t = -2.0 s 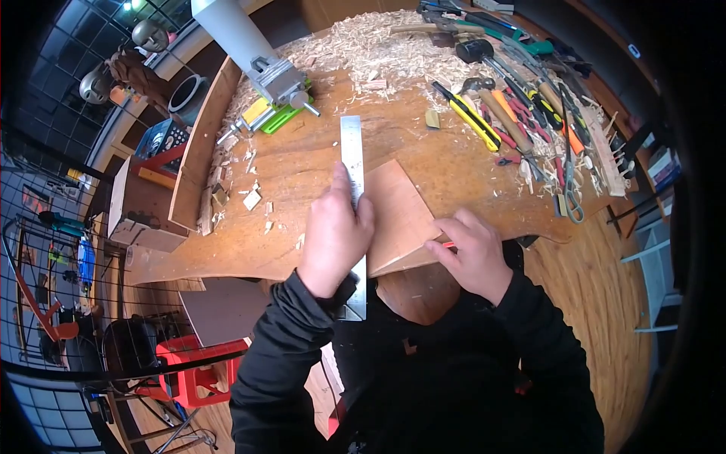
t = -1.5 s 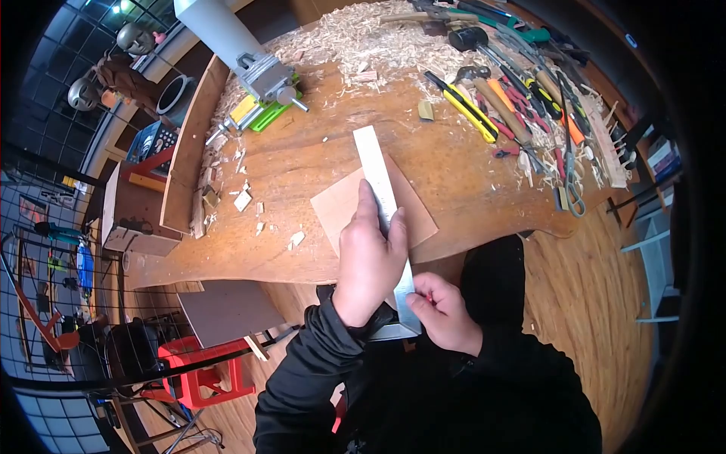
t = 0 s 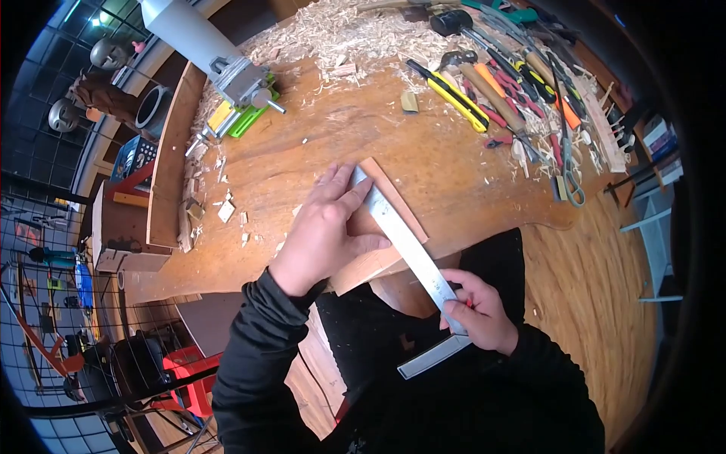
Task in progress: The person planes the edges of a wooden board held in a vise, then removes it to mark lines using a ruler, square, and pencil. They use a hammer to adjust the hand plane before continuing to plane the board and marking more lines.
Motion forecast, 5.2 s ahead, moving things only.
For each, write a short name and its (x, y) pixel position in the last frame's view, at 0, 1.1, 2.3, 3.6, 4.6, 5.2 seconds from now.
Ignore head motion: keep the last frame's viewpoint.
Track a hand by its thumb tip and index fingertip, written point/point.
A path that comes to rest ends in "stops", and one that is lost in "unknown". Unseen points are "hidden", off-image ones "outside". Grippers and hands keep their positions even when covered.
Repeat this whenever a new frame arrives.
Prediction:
steel try square: (415, 254) (502, 198) (467, 200) (461, 223) (464, 245) (440, 269)
red pencil: (468, 304) (540, 253) hidden hidden hidden hidden
left hand: (380, 246)/(369, 185) (498, 361)/(499, 328) (364, 284)/(336, 226) stops
right hand: (447, 304)/(437, 274) (512, 246)/(514, 210) (485, 257)/(485, 218) (488, 282)/(482, 243) (501, 301)/(491, 264) (487, 318)/(473, 283)

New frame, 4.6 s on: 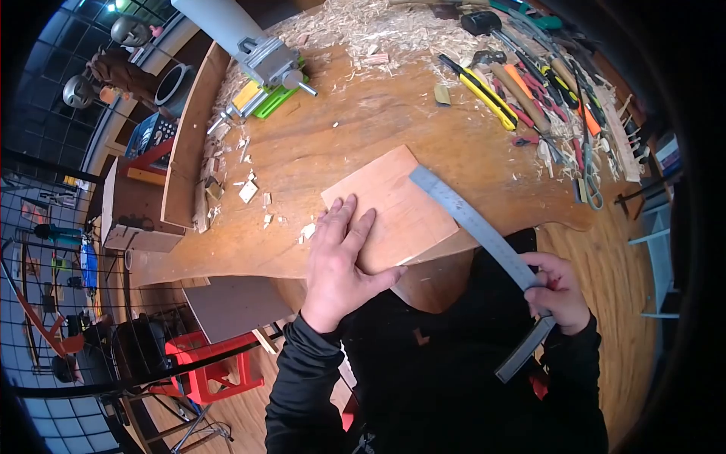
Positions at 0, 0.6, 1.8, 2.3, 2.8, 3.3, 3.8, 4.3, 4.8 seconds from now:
steel try square: (491, 238) (466, 261) (448, 235) stops
red pencil: hidden hidden (489, 293) (488, 284) (486, 281) stops
left hand: (392, 269)/(370, 211) (394, 270)/(370, 211) (423, 219)/(394, 154) (425, 219)/(402, 155) stops
right hand: (524, 296)/(515, 259) (510, 312)/(497, 277) (459, 301)/(463, 247) (464, 295)/(462, 242) (461, 292)/(458, 235) stops

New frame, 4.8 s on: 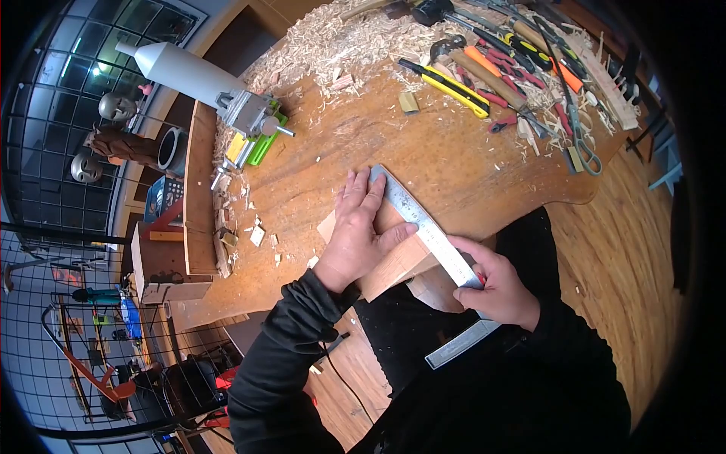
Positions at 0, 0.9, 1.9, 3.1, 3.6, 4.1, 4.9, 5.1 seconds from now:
steel try square: (438, 244) (437, 243) (439, 245) (439, 246) (439, 245) (420, 272) (361, 272) (356, 276)
red pencil: (481, 277) (481, 277) (482, 280) (482, 279) (483, 278) (460, 299) (418, 332) (411, 339)
right hand: (460, 294)/(447, 239) (459, 294)/(446, 238) (461, 297)/(448, 243) (461, 296)/(448, 243) (462, 296)/(447, 244) (459, 317)/(435, 267) (400, 333)/(389, 285) (393, 335)/(384, 289)

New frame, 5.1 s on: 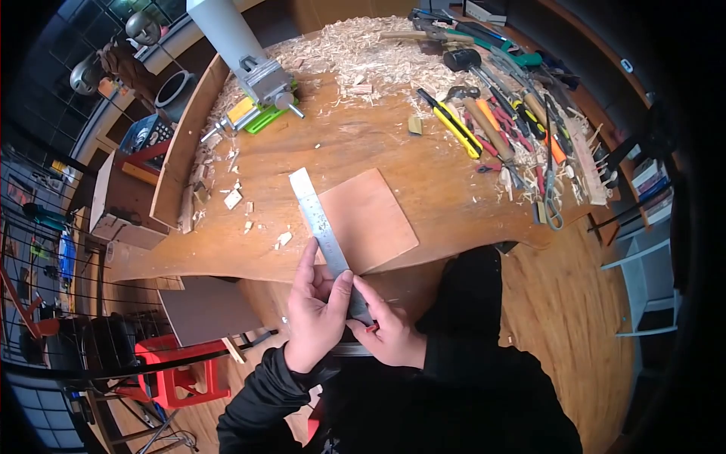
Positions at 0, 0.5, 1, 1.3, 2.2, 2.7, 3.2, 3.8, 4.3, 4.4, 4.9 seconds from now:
steel try square: (334, 257) (340, 254) (338, 255) (339, 256) (339, 258) (321, 257) (315, 259) (272, 213) (289, 197) stops
left hand: (348, 276)/(313, 239) (351, 274)/(322, 237) (350, 274)/(317, 238) (350, 274)/(317, 238) (351, 277)/(319, 241) (335, 272)/(300, 237) (327, 267)/(292, 233) (278, 204)/(259, 165) (294, 187)/(287, 156) (296, 186)/(290, 156) (301, 191)/(291, 161)
right hand: (352, 323)/(358, 274) (356, 324)/(363, 272) (357, 325)/(361, 272) (356, 325)/(360, 272) (357, 327)/(362, 273) (442, 306)/(432, 301) (514, 249)/(511, 240) (503, 268)/(497, 259) (506, 278)/(502, 270) stops

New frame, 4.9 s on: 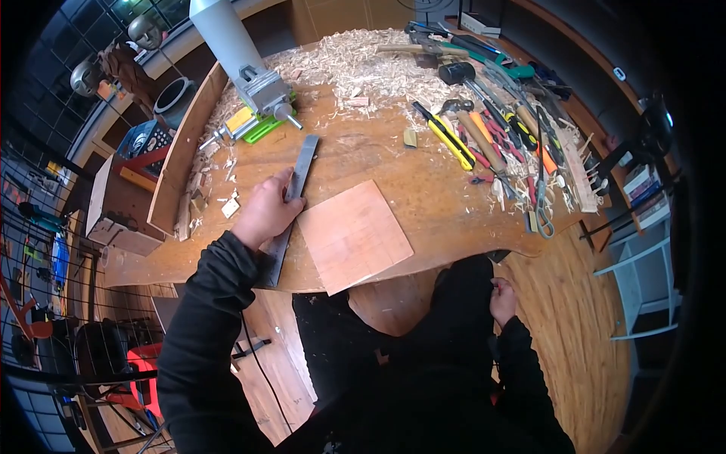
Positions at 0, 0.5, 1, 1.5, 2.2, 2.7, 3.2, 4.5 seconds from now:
steel try square: (288, 211) (291, 207) (297, 195) (295, 206) stops
red pencil: hidden hidden hidden hidden hidden hidden (503, 251) (415, 153)
left hand: (298, 201)/(289, 171) (299, 202)/(294, 169) (311, 211)/(307, 183) (380, 290)/(375, 214) (374, 282)/(356, 201) (375, 281)/(354, 199) stops
right hand: (496, 289)/(493, 279) (495, 291)/(492, 279) (496, 291)/(493, 280) (496, 291)/(493, 280) (495, 290)/(493, 280) (499, 287)/(497, 277) (515, 245)/(508, 237) (406, 148)/(405, 154)

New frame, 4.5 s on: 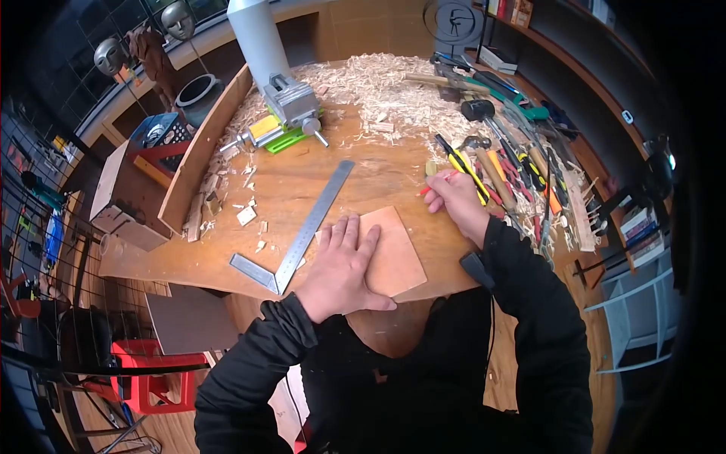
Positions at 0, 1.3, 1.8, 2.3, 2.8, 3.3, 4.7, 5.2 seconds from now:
steel try square: (310, 226) (310, 226) (310, 226) (310, 226) (310, 226) (316, 210) (331, 267) (319, 300)
thin square wooden board: (374, 257) (374, 257) (374, 257) (374, 257) (374, 257) (374, 257) (339, 253) (340, 256)
red pencil: (437, 185) (417, 157) (413, 155) (420, 154) (423, 155) (420, 153) (367, 333) (411, 258)
left hand: (387, 304)/(372, 225) (389, 216)/(369, 203) (388, 216)/(368, 204) (388, 218)/(368, 204) (388, 215)/(369, 203) (332, 207)/(310, 199) (367, 266)/(356, 247) (347, 302)/(333, 281)
right hand: (429, 180)/(427, 185) (413, 156)/(411, 158) (409, 155)/(408, 158) (414, 153)/(412, 156) (420, 147)/(421, 152) (426, 128)/(424, 141) (369, 339)/(374, 311) (403, 274)/(403, 245)

